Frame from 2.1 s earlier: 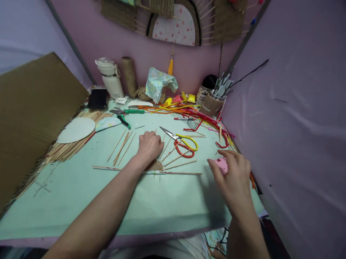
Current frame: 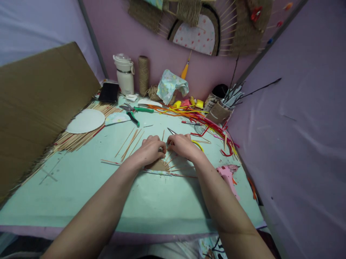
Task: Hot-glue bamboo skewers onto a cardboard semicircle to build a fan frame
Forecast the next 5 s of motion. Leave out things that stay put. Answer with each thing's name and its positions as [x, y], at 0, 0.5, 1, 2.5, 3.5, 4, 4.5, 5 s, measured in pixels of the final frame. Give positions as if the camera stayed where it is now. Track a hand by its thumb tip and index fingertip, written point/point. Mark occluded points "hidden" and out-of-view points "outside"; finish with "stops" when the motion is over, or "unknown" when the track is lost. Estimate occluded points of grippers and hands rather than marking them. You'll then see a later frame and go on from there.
right hand: [169, 147]/[168, 146] [175, 140]/[171, 140] [177, 136]/[174, 137] [171, 138]/[172, 141] stops

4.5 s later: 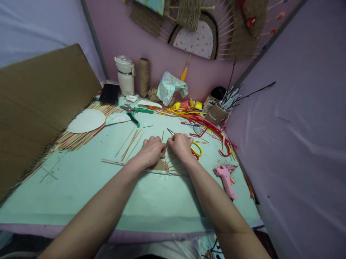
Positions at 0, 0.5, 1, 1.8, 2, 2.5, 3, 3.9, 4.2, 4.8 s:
left hand: [163, 154]/[162, 155] [163, 154]/[162, 155] [166, 147]/[163, 148] [166, 146]/[163, 149] [165, 146]/[163, 149] [167, 146]/[163, 149] [166, 145]/[162, 149] [166, 145]/[162, 148] [166, 145]/[162, 149] [166, 142]/[162, 144]
right hand: [171, 138]/[171, 142] [171, 138]/[171, 142] [172, 138]/[172, 142] [193, 133]/[192, 141] [196, 135]/[194, 142] [196, 137]/[193, 143] [196, 147]/[197, 144] [193, 152]/[194, 147] unknown

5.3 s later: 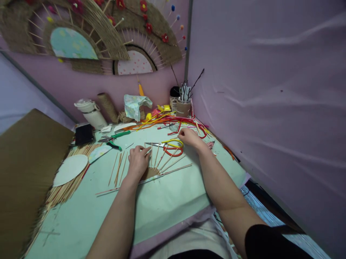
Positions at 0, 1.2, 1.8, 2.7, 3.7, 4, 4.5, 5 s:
left hand: [148, 152]/[150, 148] [150, 156]/[152, 150] [150, 159]/[153, 153] [150, 161]/[152, 152] [150, 163]/[153, 155] stops
right hand: [177, 137]/[180, 136] [178, 138]/[176, 140] stops

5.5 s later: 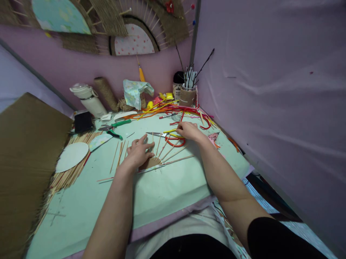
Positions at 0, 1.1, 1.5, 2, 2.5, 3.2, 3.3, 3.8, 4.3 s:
cardboard semicircle fan frame with skewers: [151, 162] [151, 162] [151, 160] [150, 155] [153, 160] [152, 161] stops
left hand: [152, 153]/[154, 145] [152, 153]/[154, 146] [151, 151]/[154, 143] [151, 145]/[153, 140] [154, 150]/[156, 139] [152, 150]/[155, 139] [151, 150]/[153, 139] [145, 145]/[147, 144] [142, 139]/[144, 146]
right hand: [178, 129]/[177, 132] [178, 130]/[177, 133] [178, 130]/[177, 132] [179, 128]/[178, 131] [162, 140]/[156, 141] [158, 149]/[152, 150] [158, 149]/[152, 150] [186, 122]/[182, 122] [183, 127]/[185, 122]

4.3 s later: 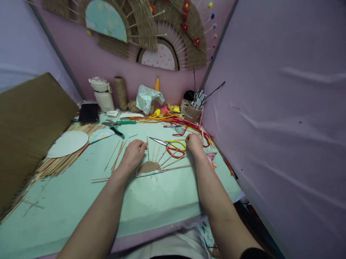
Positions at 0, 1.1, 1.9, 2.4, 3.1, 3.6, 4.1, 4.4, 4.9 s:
left hand: [146, 143]/[146, 150] [149, 165]/[156, 162] [150, 171]/[158, 161] [146, 172]/[153, 165] stops
right hand: [184, 140]/[188, 136] [164, 165]/[160, 169] [163, 170]/[158, 171] [164, 169]/[158, 170] [162, 176]/[159, 178] stops

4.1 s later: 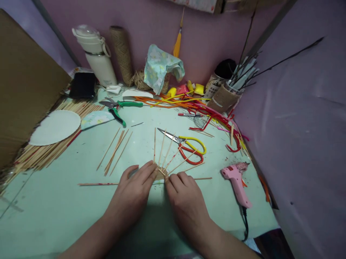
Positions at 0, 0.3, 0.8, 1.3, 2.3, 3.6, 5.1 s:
right hand: [171, 184]/[166, 186] [171, 184]/[165, 187] [171, 185]/[166, 187] [171, 185]/[166, 186] [208, 147]/[200, 145] [180, 161]/[169, 159] [168, 165]/[159, 161]

